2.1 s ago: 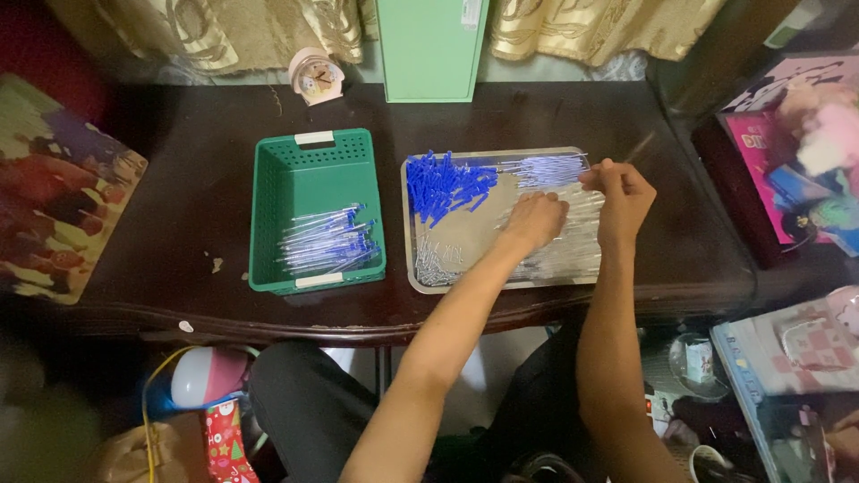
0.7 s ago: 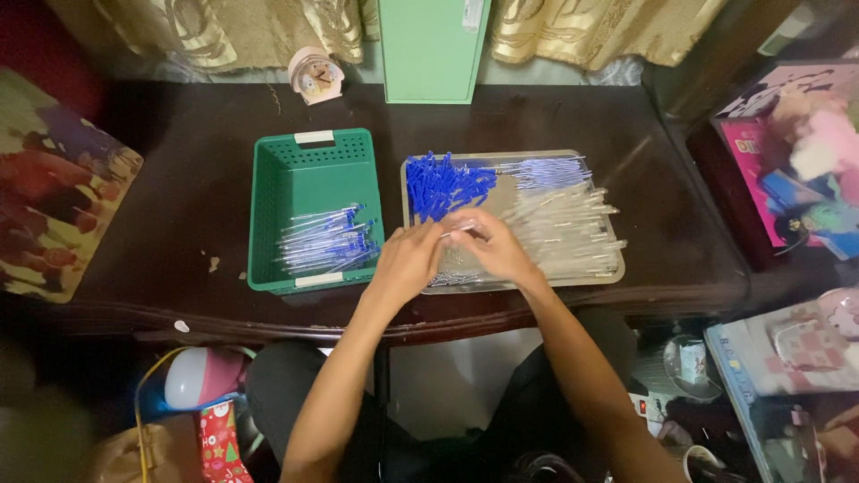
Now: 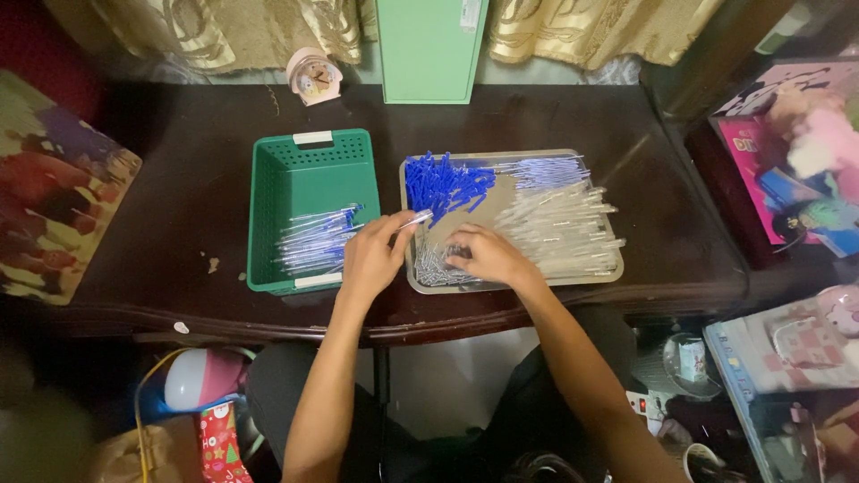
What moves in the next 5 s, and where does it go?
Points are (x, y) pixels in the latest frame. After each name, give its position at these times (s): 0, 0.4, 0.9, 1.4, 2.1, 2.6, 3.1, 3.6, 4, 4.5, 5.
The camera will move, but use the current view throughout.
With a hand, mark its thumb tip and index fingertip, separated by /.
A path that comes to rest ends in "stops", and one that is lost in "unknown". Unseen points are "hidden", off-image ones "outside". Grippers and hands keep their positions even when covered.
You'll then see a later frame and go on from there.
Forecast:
clear pen barrel: (413, 221) (415, 223) (415, 224) (415, 226) (416, 227) (429, 233) stops
small metal spring: hidden hidden hidden hidden (447, 251) (457, 230) (461, 223) (456, 226) (452, 226) (448, 226) (443, 225)
left hand: (414, 228)/(415, 219) (417, 231)/(417, 224) (416, 231)/(416, 225) (416, 232)/(416, 226) (416, 232)/(418, 226) (430, 239)/(431, 234) stops
right hand: (449, 264)/(444, 247) (452, 258)/(449, 254) (452, 259)/(448, 251) (449, 261)/(447, 253) (452, 258)/(446, 248) (461, 225)/(473, 218) (462, 228)/(465, 211) (468, 223)/(464, 208) (474, 210)/(467, 206) (456, 218)/(461, 216) (449, 225)/(446, 217)

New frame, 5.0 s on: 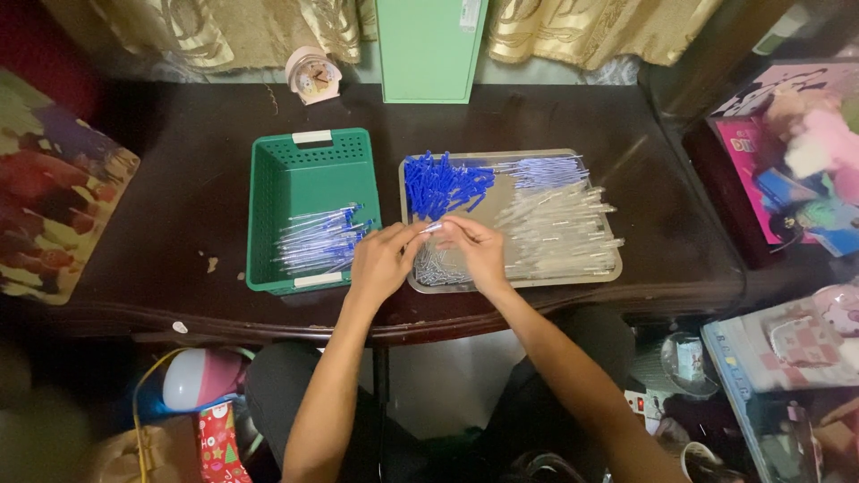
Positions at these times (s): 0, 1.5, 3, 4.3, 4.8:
right hand: (447, 225)/(444, 217) (531, 159)/(533, 157) (461, 221)/(455, 218) (455, 232)/(443, 227) (449, 238)/(430, 225)

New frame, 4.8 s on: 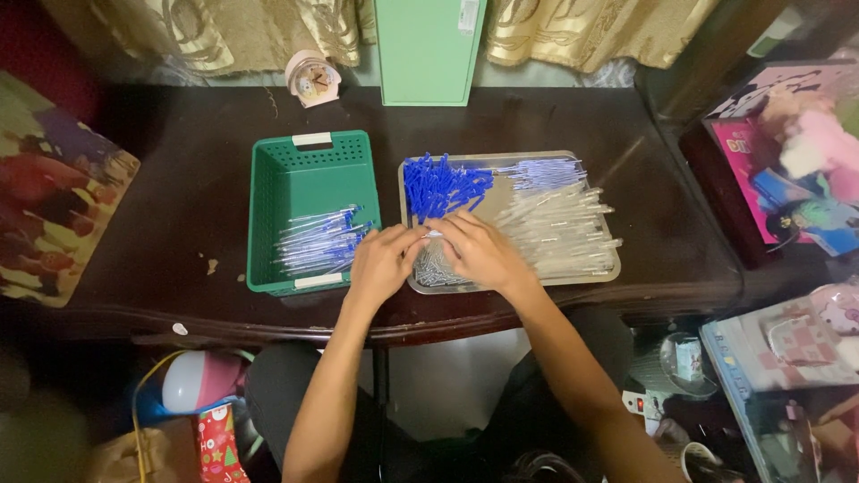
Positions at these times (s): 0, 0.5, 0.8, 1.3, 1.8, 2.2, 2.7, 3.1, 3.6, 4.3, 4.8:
blue plastic pen clicker: hidden hidden hidden hidden hidden hidden hidden hidden hidden (464, 210) (444, 228)
right hand: (447, 240)/(428, 227) (458, 233)/(455, 233) (458, 235)/(452, 232) (431, 253)/(422, 230) (421, 257)/(426, 201) (449, 209)/(444, 192) (465, 194)/(460, 184) (461, 197)/(464, 192) (455, 187)/(461, 186) (475, 217)/(457, 199) (450, 231)/(437, 218)

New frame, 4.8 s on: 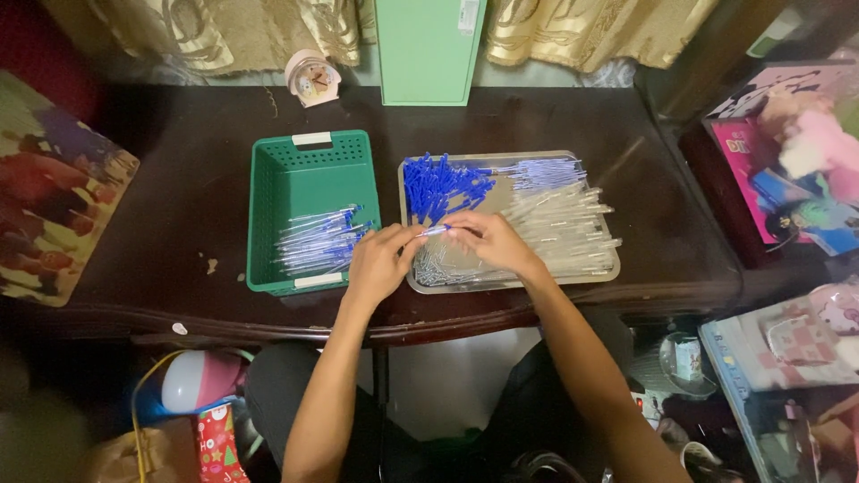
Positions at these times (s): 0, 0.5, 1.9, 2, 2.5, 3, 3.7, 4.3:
clear pen barrel: (427, 232) (427, 233) (427, 238) (427, 238) (427, 235) (428, 238) (343, 213) hidden
blue plastic pen clicker: (446, 228) (446, 229) (441, 235) (441, 235) (444, 232) (441, 235) (363, 205) hidden
left hand: (425, 240)/(426, 233) (425, 240)/(426, 233) (425, 243)/(432, 237) (426, 243)/(431, 237) (426, 241)/(429, 235) (428, 244)/(429, 237) (351, 216)/(354, 211) (334, 247)/(340, 245)
right hand: (451, 231)/(439, 218) (455, 232)/(444, 226) (455, 237)/(434, 229) (457, 241)/(432, 229) (457, 237)/(452, 225) (448, 241)/(445, 230) (475, 223)/(473, 202) (501, 206)/(499, 193)

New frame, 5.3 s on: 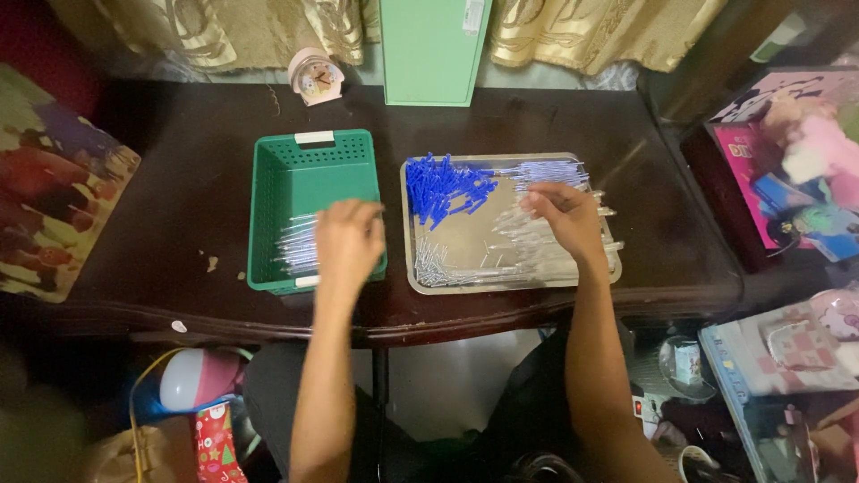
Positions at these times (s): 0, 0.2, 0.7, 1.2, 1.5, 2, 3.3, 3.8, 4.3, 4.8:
clear pen barrel: hidden hidden hidden hidden hidden hidden (414, 222) (420, 223) (420, 221) (438, 217)
left hand: (377, 218)/(383, 213) (472, 219)/(479, 214) (559, 248)/(561, 234) (556, 245)/(557, 230) (555, 241)/(557, 233) (555, 234)/(557, 235) (416, 228)/(418, 224) (416, 229)/(421, 224) (417, 229)/(423, 223) (434, 224)/(443, 217)
right hand: (530, 198)/(530, 186) (547, 190)/(551, 183) (584, 177)/(584, 176) (581, 179)/(581, 177) (584, 179)/(582, 177) (582, 178)/(580, 176) (453, 266)/(447, 255) (456, 266)/(452, 264) (453, 272)/(452, 266) (456, 265)/(456, 262)

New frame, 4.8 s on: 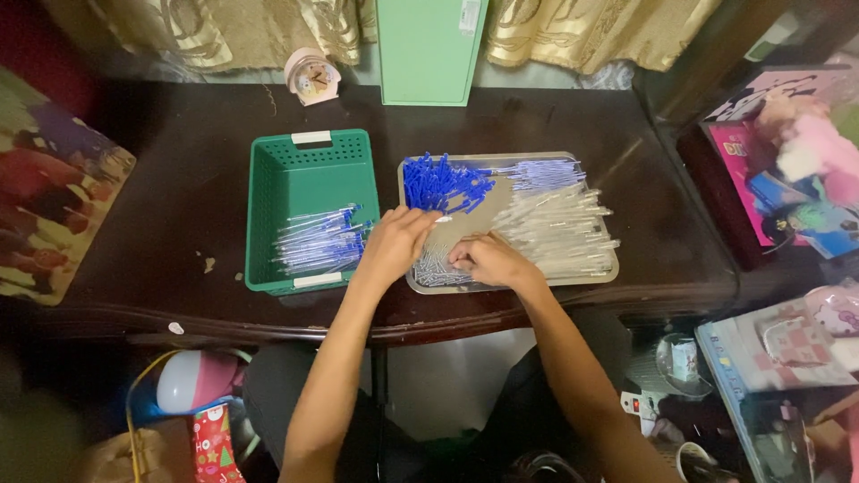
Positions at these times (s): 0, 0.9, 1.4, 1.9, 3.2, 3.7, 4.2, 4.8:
right hand: (454, 268)/(454, 265) (460, 268)/(465, 263) (465, 238)/(455, 229) (467, 227)/(457, 217) (459, 228)/(445, 215) (514, 189)/(506, 181) (542, 175)/(536, 171) (539, 181)/(537, 177)

